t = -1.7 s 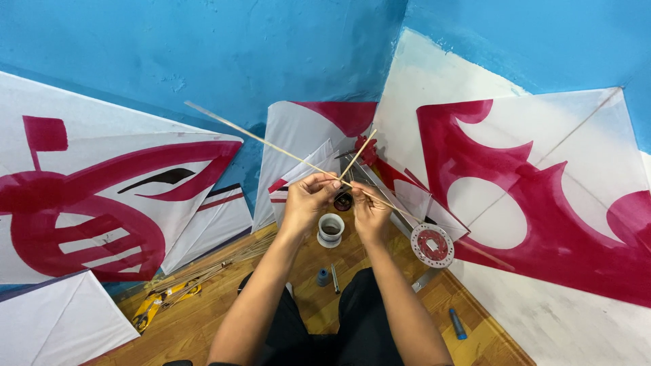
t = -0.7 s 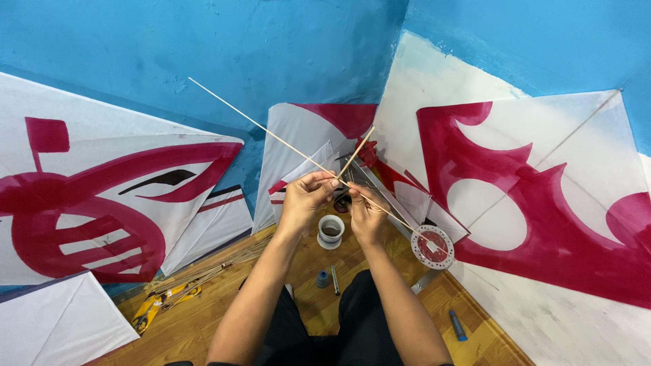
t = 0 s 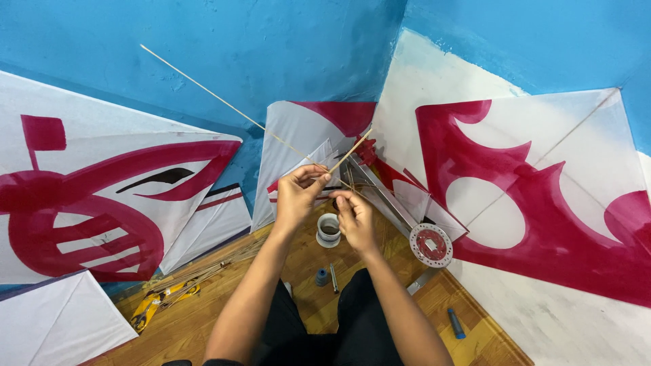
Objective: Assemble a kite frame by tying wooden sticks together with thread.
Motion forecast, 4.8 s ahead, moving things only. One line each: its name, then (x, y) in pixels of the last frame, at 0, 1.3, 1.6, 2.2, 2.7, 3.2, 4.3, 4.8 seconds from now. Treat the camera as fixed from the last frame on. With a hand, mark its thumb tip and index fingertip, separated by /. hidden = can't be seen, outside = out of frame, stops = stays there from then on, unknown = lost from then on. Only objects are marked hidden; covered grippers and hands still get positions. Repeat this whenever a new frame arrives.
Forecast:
crossed wooden sticks (kite frame): (330, 174) (325, 183) (319, 178) (322, 197) (333, 200) (316, 179) (331, 194) (315, 184)
left hand: (333, 177)/(328, 169) (328, 188)/(326, 179) (321, 182)/(319, 172) (317, 202)/(323, 197) (333, 206)/(335, 197) (318, 184)/(315, 176) (332, 200)/(330, 188) (316, 189)/(317, 180)
right hand: (341, 197)/(331, 194) (329, 216)/(323, 214) (322, 223)/(314, 224) (363, 186)/(354, 183) (335, 208)/(327, 202) (322, 223)/(312, 221) (329, 212)/(324, 203) (326, 230)/(314, 230)

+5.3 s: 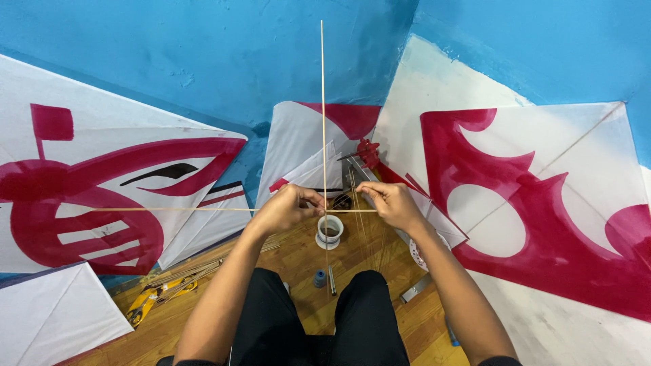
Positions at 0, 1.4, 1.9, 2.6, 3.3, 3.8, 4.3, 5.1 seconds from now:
crossed wooden sticks (kite frame): (325, 210) (320, 191) (335, 215) (351, 170) (355, 170) (353, 174) stops
left hand: (322, 215)/(330, 210) (318, 199)/(322, 188) (334, 218)/(341, 201) (353, 174)/(350, 157) (351, 172)/(357, 171) (352, 176)/(358, 176) (351, 180)/(354, 180) (351, 182)/(358, 184)
right hand: (365, 190)/(357, 188) (352, 216)/(343, 215) (366, 195)/(357, 193) (348, 195)/(347, 181) (374, 181)/(360, 182) (363, 189)/(349, 191) (361, 191)/(349, 191) (367, 189)/(353, 189)

